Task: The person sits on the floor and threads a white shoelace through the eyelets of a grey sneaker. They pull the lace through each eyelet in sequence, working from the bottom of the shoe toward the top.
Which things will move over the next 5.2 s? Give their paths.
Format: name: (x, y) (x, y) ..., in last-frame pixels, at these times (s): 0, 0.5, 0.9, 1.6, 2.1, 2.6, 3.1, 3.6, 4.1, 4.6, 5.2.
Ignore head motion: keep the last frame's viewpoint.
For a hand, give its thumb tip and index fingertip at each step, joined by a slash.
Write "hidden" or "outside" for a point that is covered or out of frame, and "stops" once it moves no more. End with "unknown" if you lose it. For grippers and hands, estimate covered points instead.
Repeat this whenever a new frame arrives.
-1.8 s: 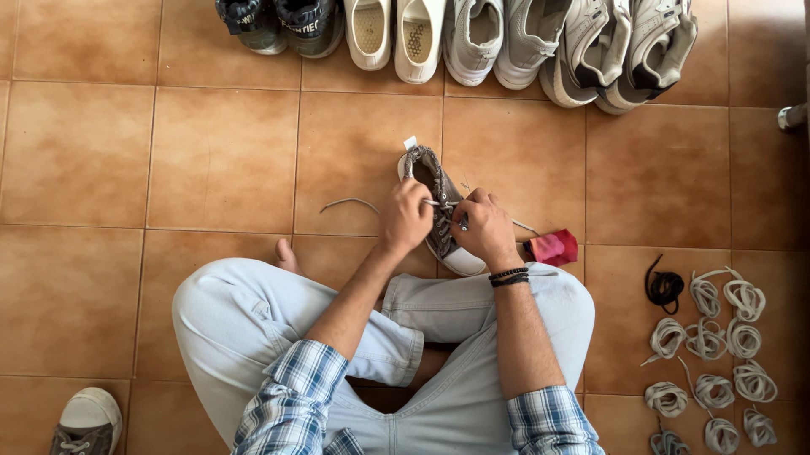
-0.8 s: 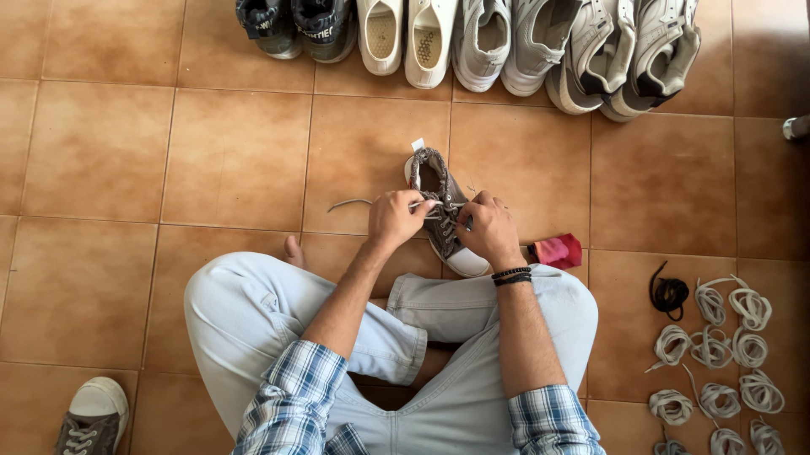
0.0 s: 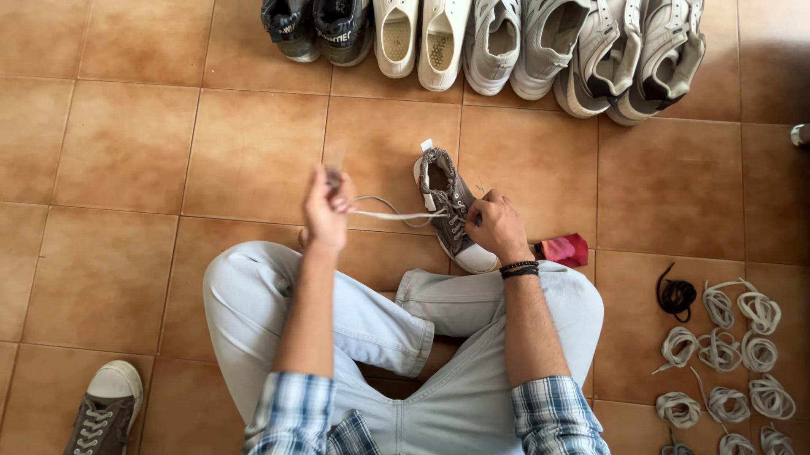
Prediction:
white shoelace: (424, 216) (449, 217) (454, 215) (452, 218) (449, 219) (445, 220) (443, 218) (434, 215) (439, 220) (446, 220) (448, 220)
left hand: (315, 167)/(339, 180) (425, 212)/(421, 204) (441, 218)/(437, 209) (432, 216)/(429, 213) (429, 214)/(421, 218) (419, 213)/(415, 218) (415, 208)/(411, 218) (400, 204)/(394, 210) (435, 227)/(422, 219) (431, 218)/(424, 211) (436, 219)/(428, 213)
right hand: (472, 222)/(472, 220) (473, 217)/(477, 211) (467, 219)/(470, 214) (474, 215)/(478, 210) (485, 226)/(470, 208) (467, 223)/(457, 215) (473, 216)/(466, 208) (456, 220)/(452, 215) (455, 223)/(453, 215) (470, 214)/(470, 209) (463, 221)/(463, 209)

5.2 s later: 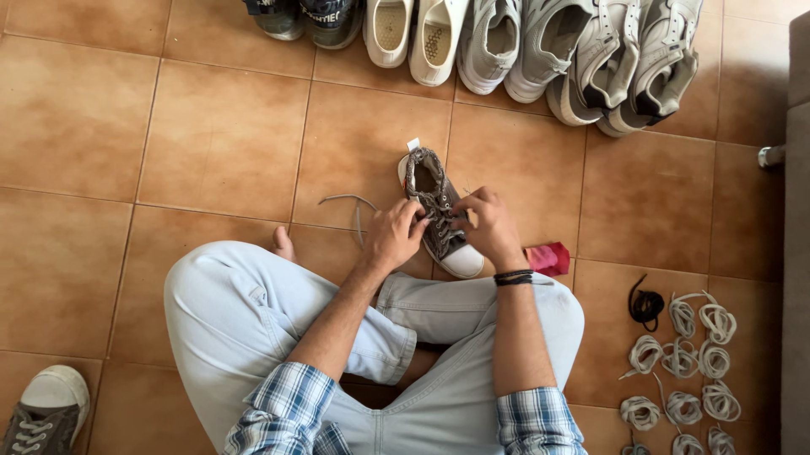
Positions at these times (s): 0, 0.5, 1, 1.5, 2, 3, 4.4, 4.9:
grey sneaker with white toe cap: (440, 214) (439, 216) (437, 216) (433, 214) (430, 210) (429, 210) (427, 210) (419, 210)
white shoelace: (440, 222) (440, 224) (437, 222) (438, 221) (452, 216) (441, 219) (435, 216) (422, 219)
left hand: (428, 221)/(419, 214) (418, 215)/(425, 189) (415, 219)/(422, 205) (402, 218)/(418, 207) (401, 209)/(413, 201) (425, 231)/(420, 223) (425, 236)/(418, 232) (414, 234)/(406, 232)
right hand: (456, 224)/(457, 212) (455, 228)/(459, 214) (456, 228)/(457, 218) (455, 222)/(458, 206) (542, 191)/(568, 173) (466, 210)/(461, 205) (449, 212)/(452, 209) (427, 225)/(437, 209)

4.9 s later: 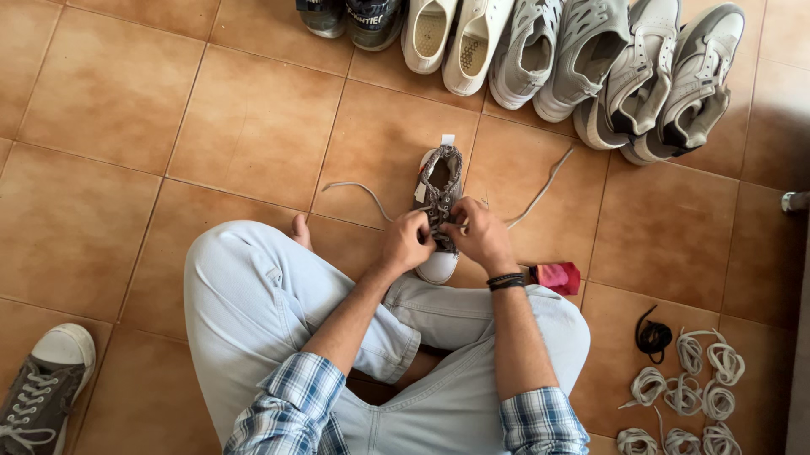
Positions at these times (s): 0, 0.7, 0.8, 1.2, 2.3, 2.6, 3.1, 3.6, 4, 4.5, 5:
white shoelace: (440, 220) (439, 222) (441, 224) (438, 225) (439, 223) (437, 224) (434, 218) (436, 220) (438, 220) (441, 218) (470, 222)
left hand: (431, 234)/(423, 231) (432, 236)/(427, 228) (432, 235)/(428, 230) (421, 223)/(419, 221) (424, 228)/(419, 223) (417, 226)/(421, 218) (416, 225)/(423, 223) (428, 229)/(424, 221) (417, 227)/(420, 216) (418, 226)/(418, 215) (424, 220)/(427, 214)
right hand: (445, 226)/(457, 211) (448, 220)/(460, 208) (454, 222)/(463, 213) (455, 220)/(460, 218) (451, 220)/(455, 216) (453, 218)/(455, 214) (439, 217)/(454, 204) (444, 220)/(453, 215) (454, 213)/(461, 210) (465, 212)/(464, 213) (543, 227)/(535, 240)

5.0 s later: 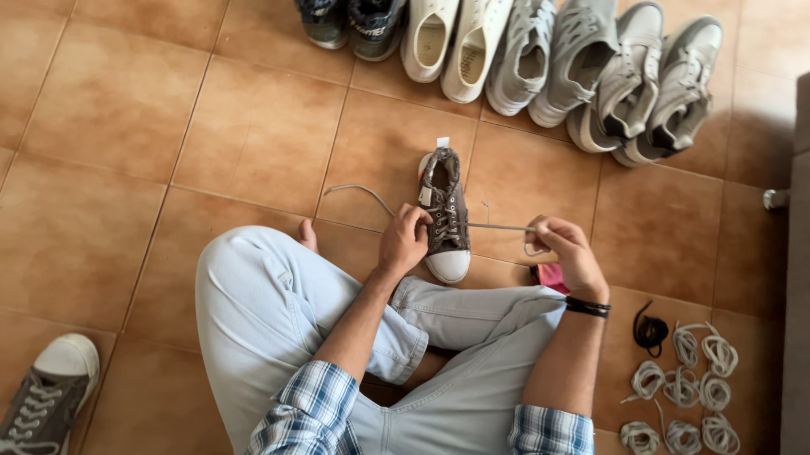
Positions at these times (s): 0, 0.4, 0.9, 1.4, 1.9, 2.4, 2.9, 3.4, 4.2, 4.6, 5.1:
white shoelace: (468, 226) (499, 231) (515, 240) (519, 238) (516, 232) (525, 237) (507, 238) (468, 229) (452, 213) stops
left hand: (422, 226)/(425, 220) (445, 227)/(449, 216) (475, 233)/(474, 229) (502, 240)/(500, 235) (514, 234)/(516, 233) (517, 237)/(525, 235) (443, 213)/(453, 191) (440, 223)/(443, 210) (436, 215)/(442, 200) (429, 218)/(437, 207) (435, 218)/(428, 197)
right hand: (538, 229)/(531, 241) (625, 251)/(613, 257) (636, 260)/(640, 258) (626, 267)/(635, 263) (521, 241)/(507, 230) (635, 240)/(626, 236) (725, 250)/(713, 245) (537, 207)/(529, 205) (456, 219)/(460, 209) stops

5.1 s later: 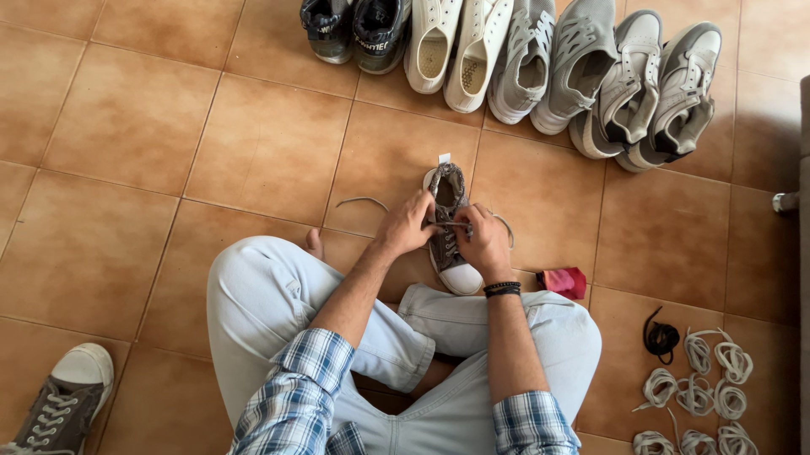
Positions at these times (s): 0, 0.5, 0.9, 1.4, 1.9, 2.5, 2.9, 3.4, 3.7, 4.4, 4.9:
left hand: (438, 228)/(430, 208) (433, 230)/(427, 222) (441, 227)/(431, 223) (438, 230)/(428, 225) (432, 234)/(427, 226) (411, 228)/(409, 230) (404, 220)/(407, 224) (429, 230)/(414, 225) (426, 234)/(418, 233) (419, 222)/(427, 191) (427, 231)/(431, 214)
right hand: (458, 227)/(459, 219) (461, 232)/(463, 215) (490, 210)/(493, 200) (466, 226)/(467, 216) (462, 227)/(464, 220) (468, 219)/(475, 204) (457, 226)/(459, 216) (446, 228)/(446, 212) (448, 224)/(450, 218) (461, 226)/(460, 216) (456, 227)/(454, 224)

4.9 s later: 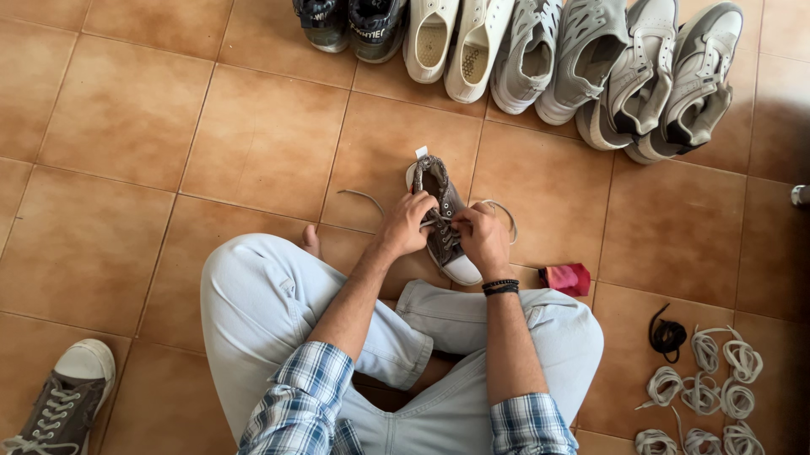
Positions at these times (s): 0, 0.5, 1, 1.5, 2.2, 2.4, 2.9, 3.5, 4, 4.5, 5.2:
white shoelace: (443, 224) (441, 226) (441, 229) (438, 228) (441, 231) (442, 233) (438, 232) (455, 228) (460, 230) (457, 232) (446, 234)
left hand: (429, 227)/(433, 210) (431, 228)/(434, 211) (424, 226)/(435, 219) (426, 229)/(421, 210) (434, 231)/(428, 228) (429, 232)/(421, 233) (395, 239)/(386, 237) (429, 236)/(420, 224) (433, 233)/(428, 224) (424, 236)/(415, 234) (390, 249)/(377, 245)
right hand: (459, 223)/(456, 220) (454, 226)/(452, 224) (449, 231)/(446, 224) (455, 224)/(447, 218) (449, 226)/(446, 220) (452, 224)/(452, 220) (456, 229)/(469, 229) (496, 215)/(493, 223) (511, 233)/(512, 226) (515, 233)/(516, 227) (495, 239)/(502, 233)

